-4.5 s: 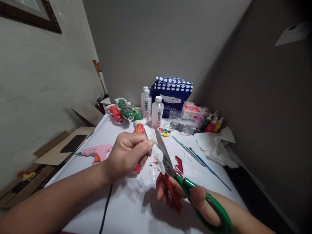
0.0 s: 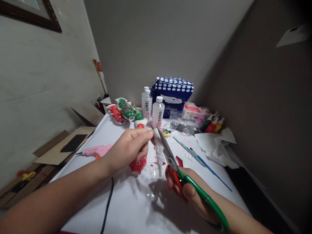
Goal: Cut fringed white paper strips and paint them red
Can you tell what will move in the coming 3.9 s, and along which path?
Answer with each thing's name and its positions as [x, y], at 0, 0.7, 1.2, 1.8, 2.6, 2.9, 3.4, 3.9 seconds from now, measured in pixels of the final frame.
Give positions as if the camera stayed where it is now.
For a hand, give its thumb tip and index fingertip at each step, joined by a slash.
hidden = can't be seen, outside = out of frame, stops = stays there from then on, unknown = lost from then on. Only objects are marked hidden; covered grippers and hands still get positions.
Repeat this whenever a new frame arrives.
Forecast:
scissors with green and red handles: [175, 170] [173, 173] [174, 171] [176, 169] [174, 175] [178, 178] stops
white paper strip: [159, 150] [161, 164] [165, 163] [163, 158] [165, 159] [168, 160] stops
left hand: [154, 133]/[144, 153] [156, 140]/[146, 156] [156, 141]/[146, 157] [154, 135]/[146, 148] [151, 138]/[148, 156] [150, 144]/[149, 156] [149, 149]/[149, 157] [152, 146]/[150, 155]
right hand: [184, 186]/[172, 191] [193, 193]/[164, 194] unknown

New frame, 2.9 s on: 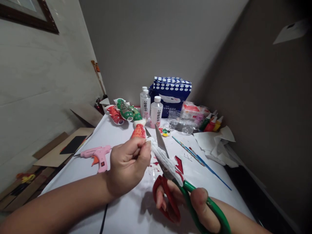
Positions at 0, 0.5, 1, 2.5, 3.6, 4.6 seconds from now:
scissors with green and red handles: [175, 179] [177, 181] [176, 179] [175, 173] [174, 175] [172, 174]
white paper strip: [165, 161] [164, 164] [165, 163] [166, 163] [158, 164] [148, 156]
left hand: [147, 145]/[146, 157] [147, 150]/[146, 159] [149, 147]/[148, 156] [159, 145]/[147, 157] [156, 143]/[146, 157] [155, 148]/[152, 153]
right hand: [208, 188]/[159, 215] [211, 198]/[173, 210] [201, 197]/[168, 207] [188, 187]/[171, 193] [191, 194]/[177, 199] [184, 190]/[166, 198]

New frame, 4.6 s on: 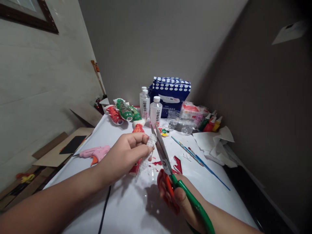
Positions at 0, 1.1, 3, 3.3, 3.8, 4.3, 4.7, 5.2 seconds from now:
scissors with green and red handles: [170, 174] hidden [177, 174] [179, 168] [185, 160] [170, 174] [170, 174] [174, 177]
white paper strip: [146, 156] [143, 161] [146, 151] [147, 141] [155, 127] [133, 145] [135, 158] [132, 156]
left hand: [153, 148]/[150, 153] [156, 148]/[154, 164] [156, 158]/[148, 172] [153, 150]/[142, 162] [149, 148]/[151, 144] [154, 138]/[153, 152] [156, 149]/[148, 168] [154, 149]/[147, 168]

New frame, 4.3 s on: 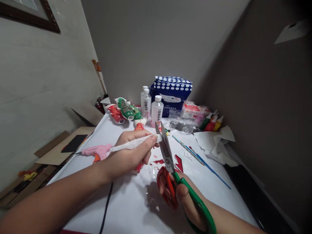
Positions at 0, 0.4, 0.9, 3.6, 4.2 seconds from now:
white paper strip: [136, 142] [138, 155] [134, 152] [144, 125] [146, 126]
left hand: [157, 135]/[155, 149] [158, 146]/[150, 164] [157, 146]/[150, 165] [151, 136]/[131, 145] [149, 132]/[137, 144]
right hand: [186, 188]/[161, 194] [194, 189]/[159, 189] [198, 192]/[166, 198] [185, 181]/[175, 191] [179, 181]/[176, 195]

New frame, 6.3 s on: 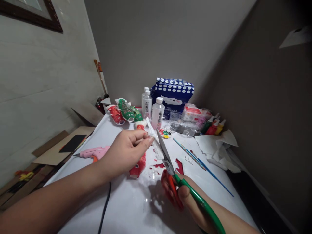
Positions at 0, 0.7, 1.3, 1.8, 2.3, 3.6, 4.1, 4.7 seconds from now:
scissors with green and red handles: [172, 174] [175, 175] [173, 176] [172, 176] [172, 177] [172, 178] [171, 183] [173, 181]
white paper strip: [154, 136] [155, 138] [154, 141] [156, 144] [156, 146] [158, 154] [158, 160] [164, 163]
left hand: [153, 138]/[143, 150] [153, 139]/[142, 152] [151, 135]/[140, 149] [153, 139]/[139, 151] [153, 139]/[136, 151] [155, 142]/[145, 153] [155, 143]/[143, 156] [157, 145]/[146, 158]
right hand: [184, 187]/[173, 197] [182, 188]/[176, 200] [177, 195]/[174, 203] [182, 191]/[169, 200] [177, 192]/[171, 204] [182, 194]/[171, 205] [178, 202]/[173, 209] [188, 195]/[166, 199]

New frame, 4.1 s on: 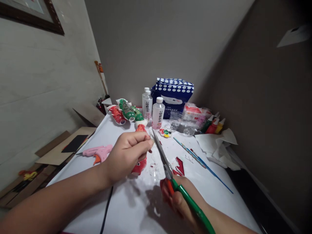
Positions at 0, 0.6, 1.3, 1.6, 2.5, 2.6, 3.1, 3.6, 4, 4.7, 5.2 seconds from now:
scissors with green and red handles: [171, 179] [172, 177] [175, 176] [175, 175] [172, 173] [172, 173] [172, 174] [172, 174] [175, 169] [177, 178] [175, 175]
white paper strip: [158, 156] [164, 159] [165, 161] [164, 161] [161, 160] [164, 165] [164, 167] [163, 167] [164, 158] [166, 166] [165, 167]
left hand: [155, 140]/[144, 153] [157, 143]/[146, 155] [158, 142]/[147, 157] [158, 142]/[146, 156] [155, 139]/[144, 152] [157, 141]/[146, 154] [156, 143]/[146, 158] [155, 144]/[144, 158] [156, 140]/[154, 145] [154, 144]/[149, 148] [156, 144]/[150, 150]
right hand: [176, 194]/[173, 203] [186, 187]/[166, 194] [183, 189]/[174, 198] [182, 190]/[177, 199] [181, 188]/[170, 194] [182, 188]/[170, 193] [183, 189]/[168, 198] [179, 190]/[168, 193] [170, 185]/[175, 183] [189, 188]/[167, 198] [183, 192]/[170, 195]

